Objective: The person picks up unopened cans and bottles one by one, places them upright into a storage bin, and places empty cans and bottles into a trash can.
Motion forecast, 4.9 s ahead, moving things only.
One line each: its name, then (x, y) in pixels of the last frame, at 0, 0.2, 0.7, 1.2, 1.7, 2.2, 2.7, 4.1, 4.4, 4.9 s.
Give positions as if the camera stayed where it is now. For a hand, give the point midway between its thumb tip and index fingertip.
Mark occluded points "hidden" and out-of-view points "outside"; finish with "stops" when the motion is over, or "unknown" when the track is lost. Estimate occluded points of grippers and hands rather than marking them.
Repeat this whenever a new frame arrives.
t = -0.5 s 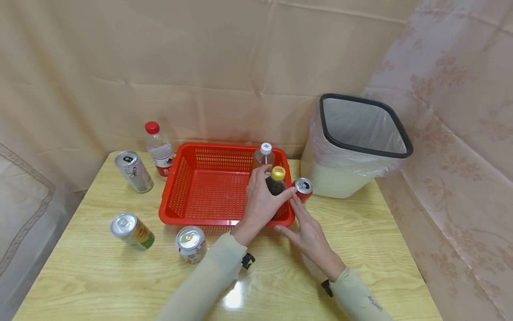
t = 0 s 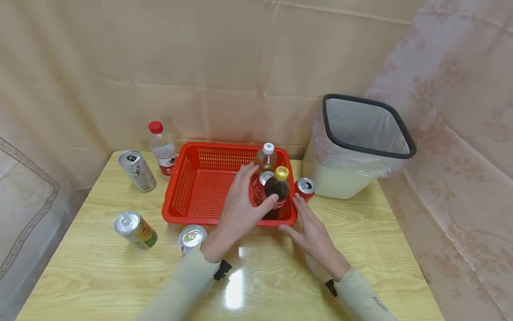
red soda can: (304, 191) (304, 191) (304, 191) (304, 191) (307, 192) (329, 193) (366, 170) (356, 140) hidden hidden
left hand: (269, 180) (257, 186) (216, 194) (199, 197) (196, 196) (195, 195) (195, 195) (191, 204) (190, 204) (187, 207)
right hand: (287, 211) (299, 203) (311, 191) (305, 189) (307, 190) (330, 191) (370, 166) (372, 106) (374, 113) (338, 177)

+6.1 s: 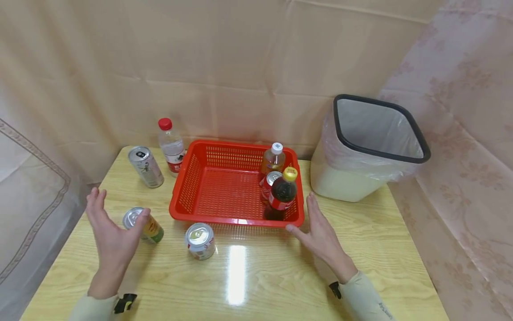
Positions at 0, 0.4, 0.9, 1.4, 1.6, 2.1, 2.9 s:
orange and green can: (145, 226) (145, 226) (143, 225) (132, 219) (131, 213) (144, 195) (215, 159)
left hand: (128, 198) (132, 203) (149, 213) (133, 206) (133, 200) (150, 184) (224, 152)

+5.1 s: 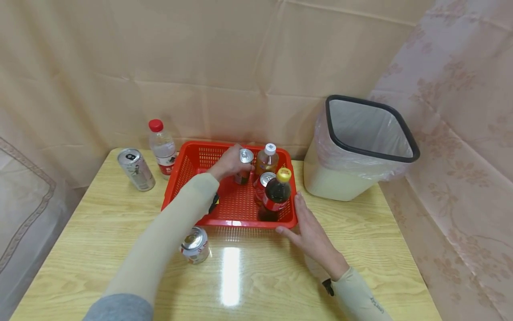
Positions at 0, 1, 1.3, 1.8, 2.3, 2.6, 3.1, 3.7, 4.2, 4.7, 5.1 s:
left hand: (250, 160) (238, 154) (224, 157) (193, 166) (163, 186) (150, 203) (168, 226) (191, 231) (202, 239) (205, 241) (207, 243)

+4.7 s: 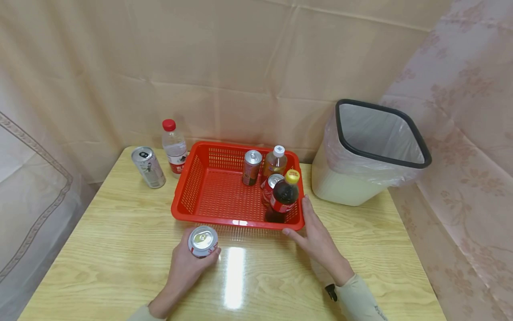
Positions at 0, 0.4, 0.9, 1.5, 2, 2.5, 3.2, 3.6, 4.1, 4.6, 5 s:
white and red can with gold tab: (204, 243) (205, 243) (212, 233) (226, 208) (236, 181) (238, 179) (248, 183) (252, 185) stops
left hand: (213, 240) (215, 241) (224, 232) (237, 205) (242, 178) (244, 173) (252, 180) (254, 181) (254, 185) (253, 187) (249, 177)

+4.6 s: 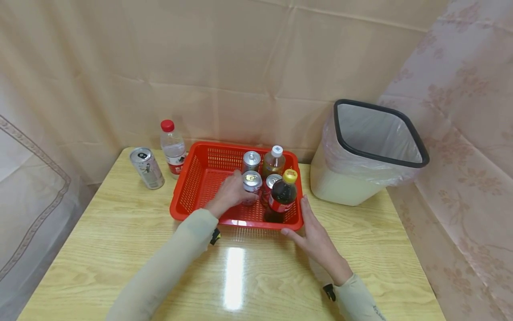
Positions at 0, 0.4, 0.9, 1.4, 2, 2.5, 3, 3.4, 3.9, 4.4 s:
left hand: (251, 187) (248, 177) (243, 167) (222, 158) (175, 153) (155, 151) (138, 146) (140, 149) (147, 155) (146, 156)

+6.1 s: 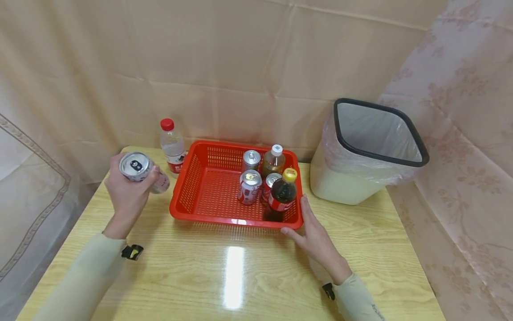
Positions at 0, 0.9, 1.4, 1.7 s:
tall silver can with black tab: (144, 173) (178, 173) (207, 179) (228, 183)
left hand: (147, 160) (183, 162) (214, 171) (237, 174)

